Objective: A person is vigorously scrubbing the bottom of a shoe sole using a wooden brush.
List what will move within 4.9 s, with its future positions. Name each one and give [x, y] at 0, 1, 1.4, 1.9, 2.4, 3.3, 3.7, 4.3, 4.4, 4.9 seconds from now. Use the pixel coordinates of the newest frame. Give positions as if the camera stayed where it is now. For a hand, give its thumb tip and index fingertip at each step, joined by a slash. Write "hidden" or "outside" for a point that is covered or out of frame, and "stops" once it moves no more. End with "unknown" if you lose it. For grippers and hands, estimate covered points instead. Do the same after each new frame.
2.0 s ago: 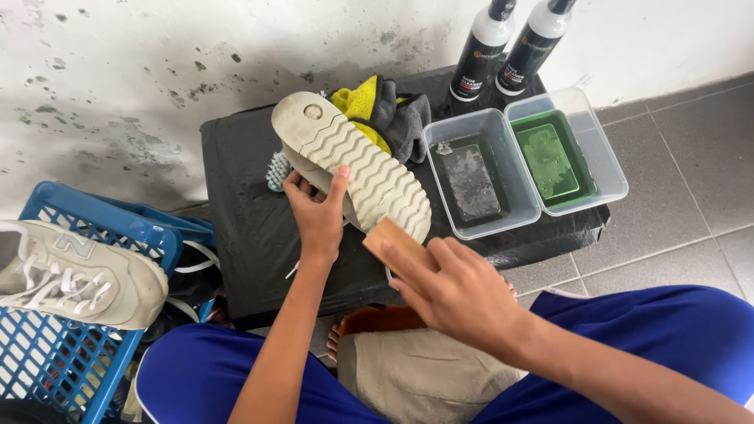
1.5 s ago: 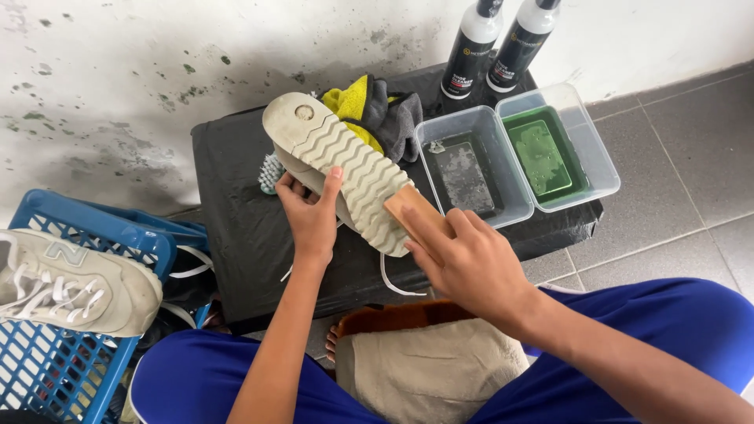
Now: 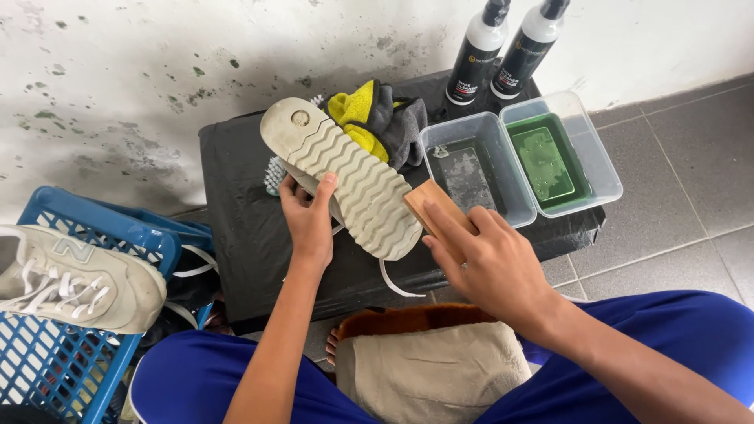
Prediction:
wooden scrub brush: [438, 216] [413, 238] [414, 239] [402, 256] [432, 221] [432, 232] [415, 256] [417, 255] [415, 258] [422, 256]
right hand: [429, 238]/[426, 206] [406, 260]/[400, 235] [408, 262]/[401, 225] [397, 283]/[389, 254] [422, 243]/[417, 214] [425, 258]/[421, 221] [408, 280]/[401, 244] [411, 287]/[403, 243] [412, 290]/[401, 246] [410, 290]/[410, 243]

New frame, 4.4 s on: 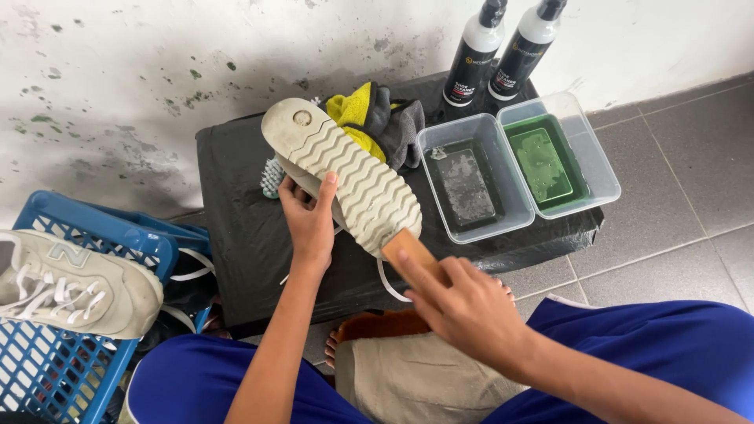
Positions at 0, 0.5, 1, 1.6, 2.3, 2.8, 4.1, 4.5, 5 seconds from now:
wooden scrub brush: [415, 261] [422, 260] [431, 249] [424, 238] [407, 219] [380, 237] [381, 224] [377, 231] [404, 205]
right hand: [411, 294]/[401, 250] [410, 294]/[409, 246] [422, 279]/[423, 227] [414, 266]/[409, 223] [396, 248]/[390, 205] [406, 234]/[401, 195] [375, 251]/[365, 211] [369, 258]/[364, 225] [393, 227]/[391, 186]

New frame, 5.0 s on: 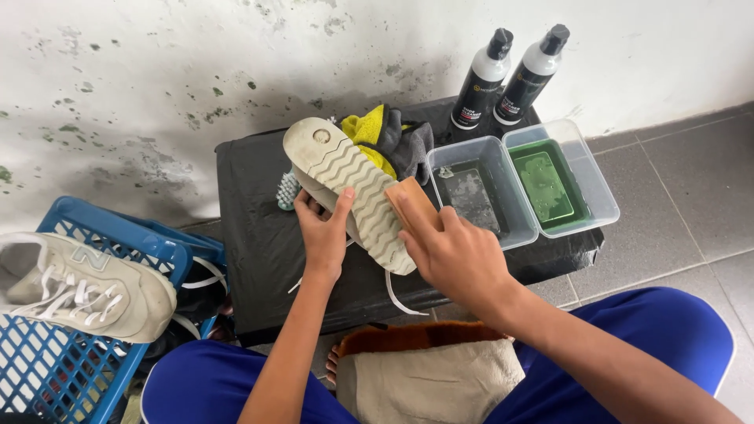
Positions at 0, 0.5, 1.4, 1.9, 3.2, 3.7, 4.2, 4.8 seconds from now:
beige sneaker with zigzag sole: [352, 194] [355, 196] [351, 196] [351, 197] [354, 205] [363, 212] stops
wooden scrub brush: [415, 212] [396, 239] [397, 223] [399, 229] [411, 205] [403, 216] [413, 199] [395, 190]
left hand: [353, 189]/[312, 185] [352, 191]/[311, 187] [350, 190]/[311, 186] [351, 193]/[309, 190] [357, 195]/[319, 188] [355, 200]/[328, 189] stops
right hand: [404, 233]/[403, 195] [388, 265]/[376, 228] [387, 251]/[381, 213] [392, 254]/[381, 214] [404, 231]/[400, 194] [395, 246]/[390, 207] [404, 223]/[404, 180] [387, 216]/[381, 174]

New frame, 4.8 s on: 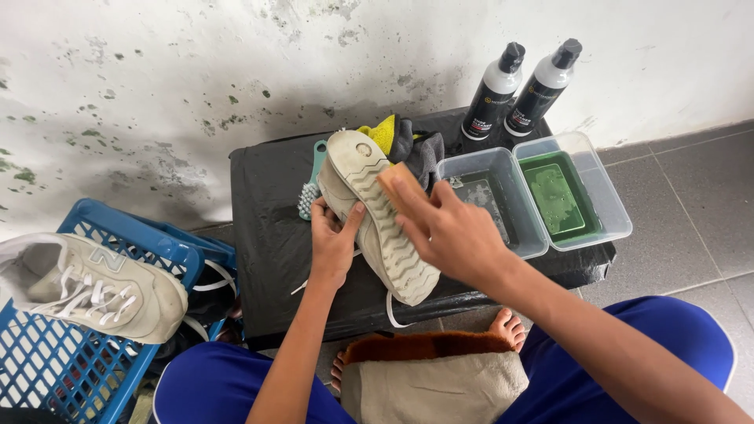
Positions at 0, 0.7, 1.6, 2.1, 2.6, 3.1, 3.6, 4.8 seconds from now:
wooden scrub brush: [408, 196] [406, 179] [393, 176] [401, 172] [378, 185] [399, 164] [378, 172] [396, 170]
right hand: [398, 221]/[394, 179] [399, 202]/[393, 163] [390, 197]/[379, 157] [394, 199]/[389, 153] [370, 216]/[358, 174] [386, 185]/[380, 143] [372, 200]/[358, 158] [383, 187]/[372, 147]

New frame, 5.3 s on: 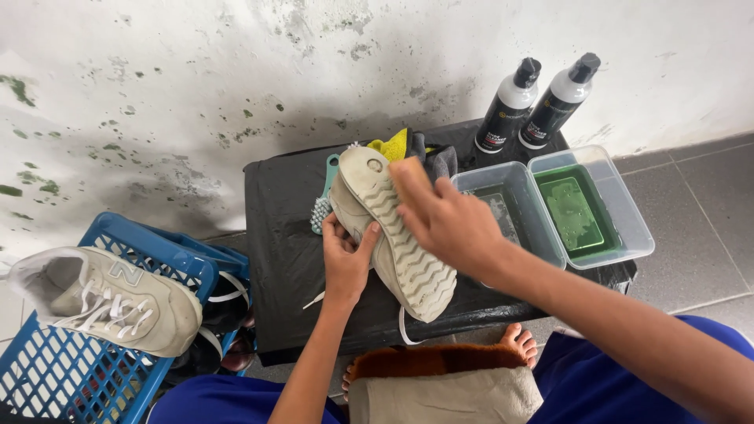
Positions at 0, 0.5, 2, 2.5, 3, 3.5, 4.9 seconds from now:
wooden scrub brush: [416, 190] [396, 205] [421, 200] [404, 214] [430, 205] [410, 228] [410, 227]
right hand: [399, 209]/[394, 168] [388, 232]/[375, 192] [413, 217]/[406, 181] [399, 241]/[385, 205] [421, 224]/[417, 181] [405, 256]/[395, 217] [407, 252]/[388, 211]

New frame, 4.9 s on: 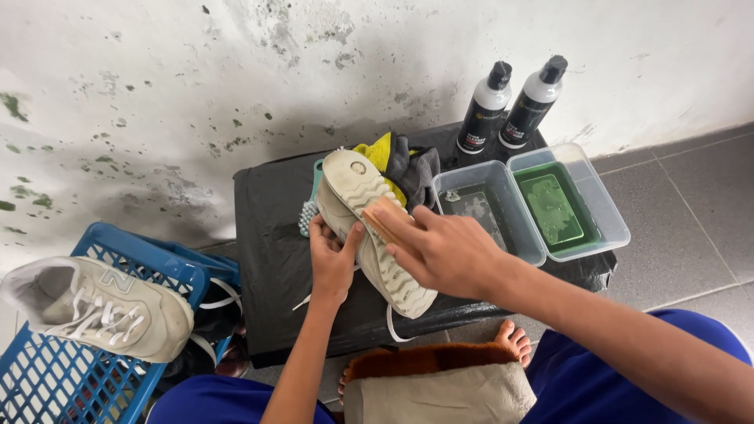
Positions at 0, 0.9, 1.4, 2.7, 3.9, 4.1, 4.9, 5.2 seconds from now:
wooden scrub brush: [395, 225] [413, 222] [408, 230] [402, 261] [400, 255] [395, 270] [378, 290] [384, 265]
left hand: [362, 221]/[337, 209] [362, 221]/[338, 209] [362, 218]/[338, 206] [361, 218]/[340, 206] [339, 212]/[327, 199] [335, 216]/[328, 199] [339, 208]/[330, 180] [337, 208]/[330, 179]
right hand: [392, 249]/[373, 210] [402, 238]/[390, 208] [401, 247]/[386, 216] [389, 297]/[384, 245] [394, 292]/[376, 248] [395, 301]/[371, 272] [384, 311]/[364, 296] [391, 286]/[372, 275]

